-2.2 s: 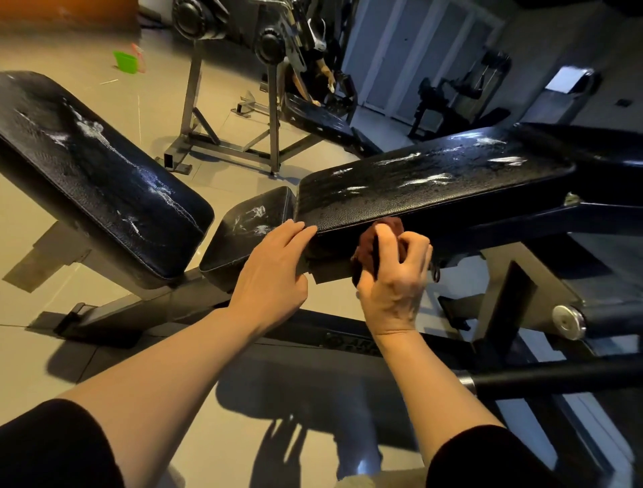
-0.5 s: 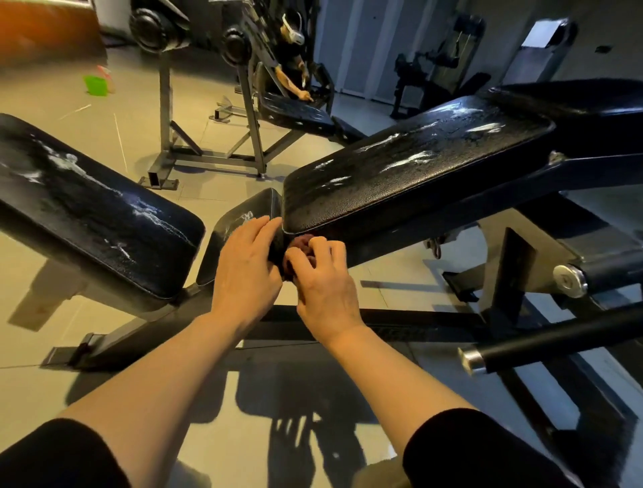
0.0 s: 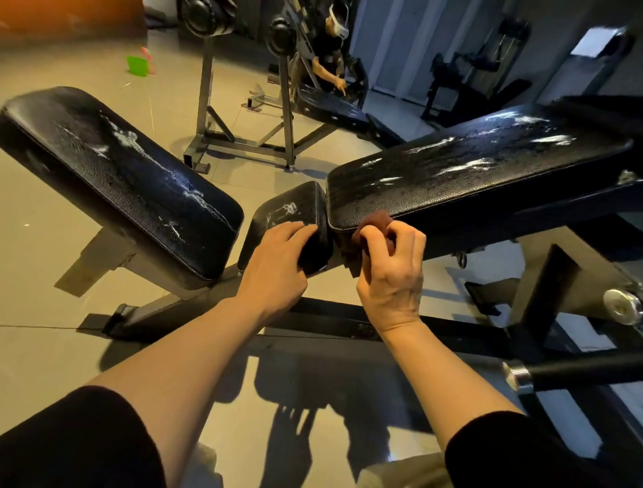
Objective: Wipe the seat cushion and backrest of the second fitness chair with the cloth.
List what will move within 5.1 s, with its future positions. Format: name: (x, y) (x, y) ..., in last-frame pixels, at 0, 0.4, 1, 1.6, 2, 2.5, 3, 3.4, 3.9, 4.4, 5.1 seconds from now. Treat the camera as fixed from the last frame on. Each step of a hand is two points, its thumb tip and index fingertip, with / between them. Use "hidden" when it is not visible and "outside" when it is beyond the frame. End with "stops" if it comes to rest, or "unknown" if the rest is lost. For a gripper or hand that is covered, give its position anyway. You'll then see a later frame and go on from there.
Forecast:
reddish-brown cloth: (373, 231) (311, 235) (291, 269) (280, 278) (282, 292) (285, 299) (299, 293) (299, 304) (312, 282) (317, 305) (312, 249)
left hand: (300, 264)/(312, 216) (316, 243)/(308, 213) (297, 280)/(281, 243) (294, 297)/(285, 266) (288, 311)/(280, 286) (295, 319)/(287, 293) (304, 306)/(299, 279) (304, 314)/(299, 289) (311, 301)/(310, 273) (312, 319)/(309, 291) (267, 307)/(251, 260)
right hand: (370, 248)/(371, 228) (316, 249)/(322, 200) (348, 284)/(340, 249) (345, 292)/(347, 278) (345, 293)/(348, 280) (342, 291)/(344, 279) (347, 289)/(340, 268) (353, 284)/(335, 232) (352, 283)/(334, 231) (328, 311)/(302, 274) (290, 270)/(297, 244)

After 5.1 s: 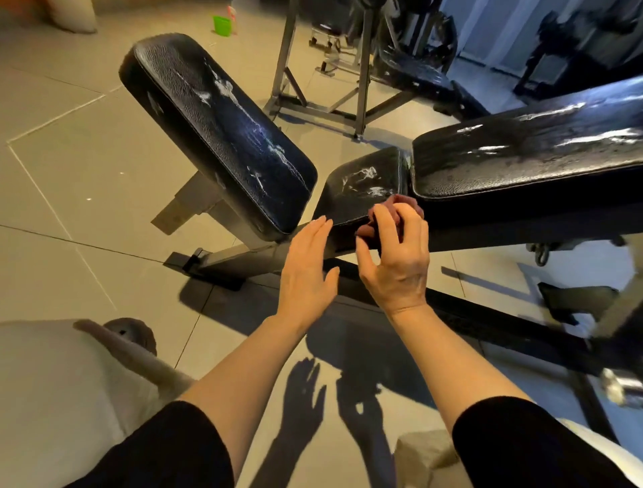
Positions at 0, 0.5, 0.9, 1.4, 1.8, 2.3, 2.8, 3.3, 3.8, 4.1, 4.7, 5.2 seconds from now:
reddish-brown cloth: (393, 214) (377, 223) (343, 251) (342, 233) (376, 228) (366, 228) (305, 236) (260, 217) (278, 250) (245, 208) (247, 225) (209, 165)
left hand: (336, 267)/(327, 219) (329, 276)/(319, 223) (306, 273)/(310, 225) (325, 278)/(341, 221) (337, 283)/(355, 223) (318, 265)/(326, 210) (277, 260)/(291, 214) (208, 243)/(215, 185) (204, 244)/(204, 171) (209, 250)/(218, 182) (206, 254)/(222, 190) (198, 228)/(194, 163)
right hand: (366, 233)/(378, 208) (370, 243)/(356, 232) (329, 263)/(319, 261) (353, 243)/(346, 234) (388, 232)/(382, 228) (374, 240)/(368, 236) (313, 267)/(301, 247) (263, 268)/(247, 245) (281, 283)/(269, 265) (248, 232)/(241, 224) (247, 243)/(247, 230) (207, 185)/(206, 165)

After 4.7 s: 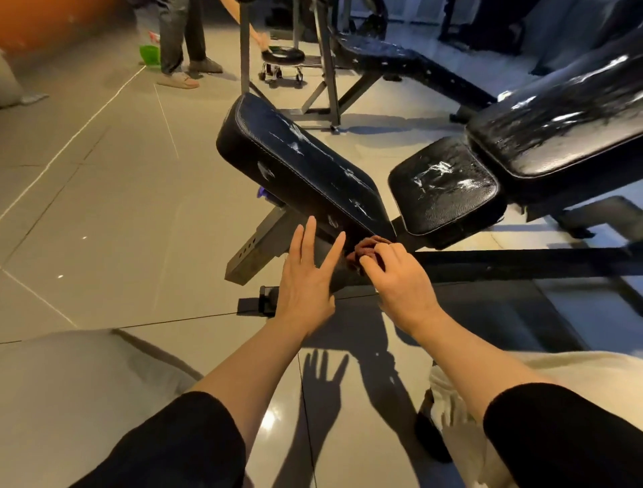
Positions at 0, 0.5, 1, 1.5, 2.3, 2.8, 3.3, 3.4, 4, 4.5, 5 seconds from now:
reddish-brown cloth: (367, 253) (333, 210) (334, 211) (348, 221) (333, 215) (311, 211) (320, 217) (334, 234) (337, 232) (346, 222) (346, 222)
left hand: (332, 291)/(340, 228) (318, 270)/(305, 212) (314, 276)/(301, 214) (312, 273)/(304, 211) (272, 259)/(297, 222) (255, 244)/(290, 216) (264, 245)/(293, 226) (262, 242)/(295, 218) (262, 270)/(287, 226) (290, 270)/(310, 231) (277, 281)/(305, 226)
right hand: (375, 268)/(368, 256) (339, 229)/(326, 210) (339, 236)/(320, 223) (352, 253)/(335, 240) (333, 246)/(319, 217) (314, 235)/(309, 211) (328, 238)/(318, 210) (343, 253)/(336, 225) (349, 252)/(349, 220) (352, 252)/(358, 209) (350, 246)/(346, 212)

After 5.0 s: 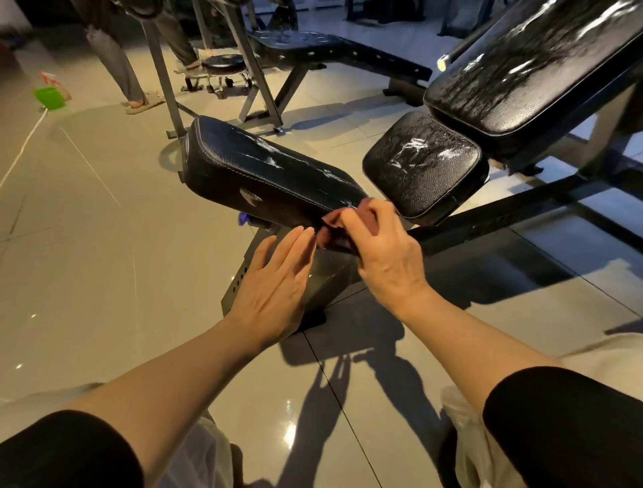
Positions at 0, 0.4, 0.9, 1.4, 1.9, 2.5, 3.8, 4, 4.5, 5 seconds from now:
reddish-brown cloth: (347, 225) (379, 248) (366, 253) (383, 264) (368, 238) (313, 201) (384, 234) (376, 237) (328, 222) (258, 193)
left hand: (291, 306)/(304, 242) (309, 292)/(325, 234) (314, 301)/(330, 251) (320, 295)/(341, 244) (314, 297)/(333, 240) (281, 302)/(289, 235) (317, 294)/(323, 267) (308, 293)/(316, 263) (273, 284)/(280, 220) (228, 301)/(204, 213)
right hand: (358, 249)/(345, 215) (384, 279)/(369, 242) (382, 282)/(366, 247) (391, 278)/(390, 247) (375, 265)/(373, 229) (323, 231)/(316, 202) (380, 262)/(374, 235) (374, 270)/(366, 237) (339, 261)/(317, 234) (275, 217)/(257, 199)

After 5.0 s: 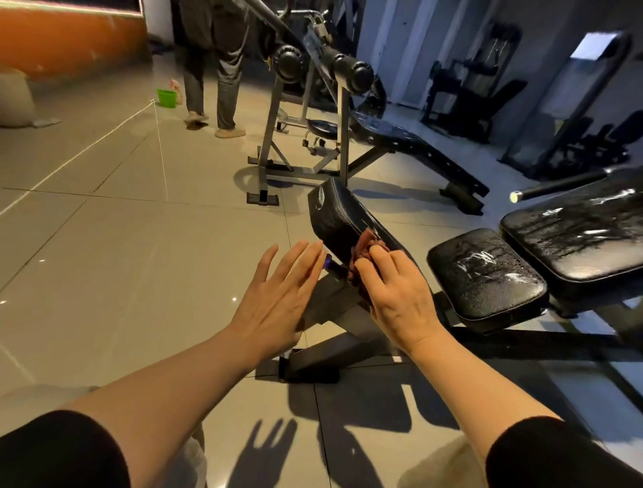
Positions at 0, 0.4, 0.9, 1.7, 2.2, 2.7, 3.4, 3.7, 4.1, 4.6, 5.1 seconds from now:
reddish-brown cloth: (364, 254) (348, 244) (351, 233) (369, 279) (338, 258) (333, 227) (386, 286) (374, 279) (335, 226) (367, 273) (360, 296)
left hand: (295, 331)/(313, 252) (306, 305)/(318, 233) (316, 308)/(324, 240) (325, 313)/(336, 244) (318, 307)/(318, 236) (315, 299)/(315, 229) (345, 335)/(354, 267) (338, 329)/(343, 259) (319, 290)/(317, 222) (336, 329)/(345, 264) (363, 334)/(362, 270)
right hand: (368, 277)/(362, 258) (346, 266)/(342, 250) (354, 263)/(346, 240) (385, 318)/(373, 302) (355, 286)/(341, 262) (338, 273)/(319, 237) (405, 324)/(388, 293) (391, 293)/(381, 278) (341, 260)/(330, 232) (384, 309)/(368, 281) (360, 309)/(361, 277)

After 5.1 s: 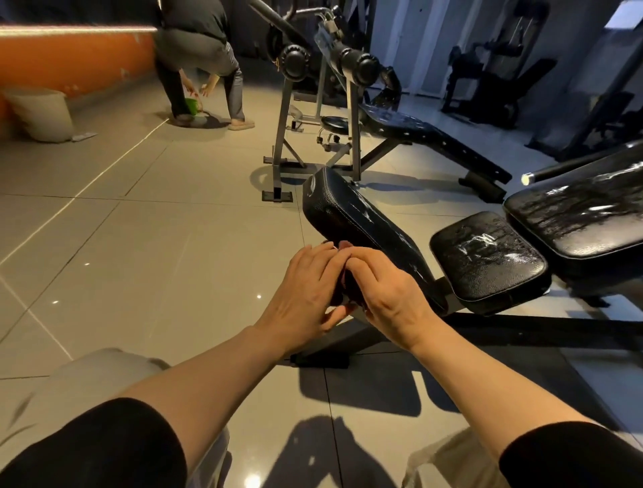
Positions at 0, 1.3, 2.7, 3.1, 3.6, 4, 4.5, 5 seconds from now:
reddish-brown cloth: (346, 274) (333, 244) (347, 246) (346, 239) (376, 252) (394, 285) (416, 292) (402, 269)
left hand: (351, 309)/(347, 249) (322, 249)/(323, 224) (359, 281)/(366, 251) (347, 262)/(353, 231) (382, 275)/(384, 245) (398, 303)/(403, 278) (412, 292)/(406, 271) (383, 265)/(379, 241)
right hand: (345, 286)/(343, 255) (362, 280)/(361, 242) (371, 284)/(369, 242) (388, 288)/(389, 245) (409, 315)/(409, 269) (428, 348)/(423, 290) (435, 334)/(433, 283) (414, 272)/(405, 259)

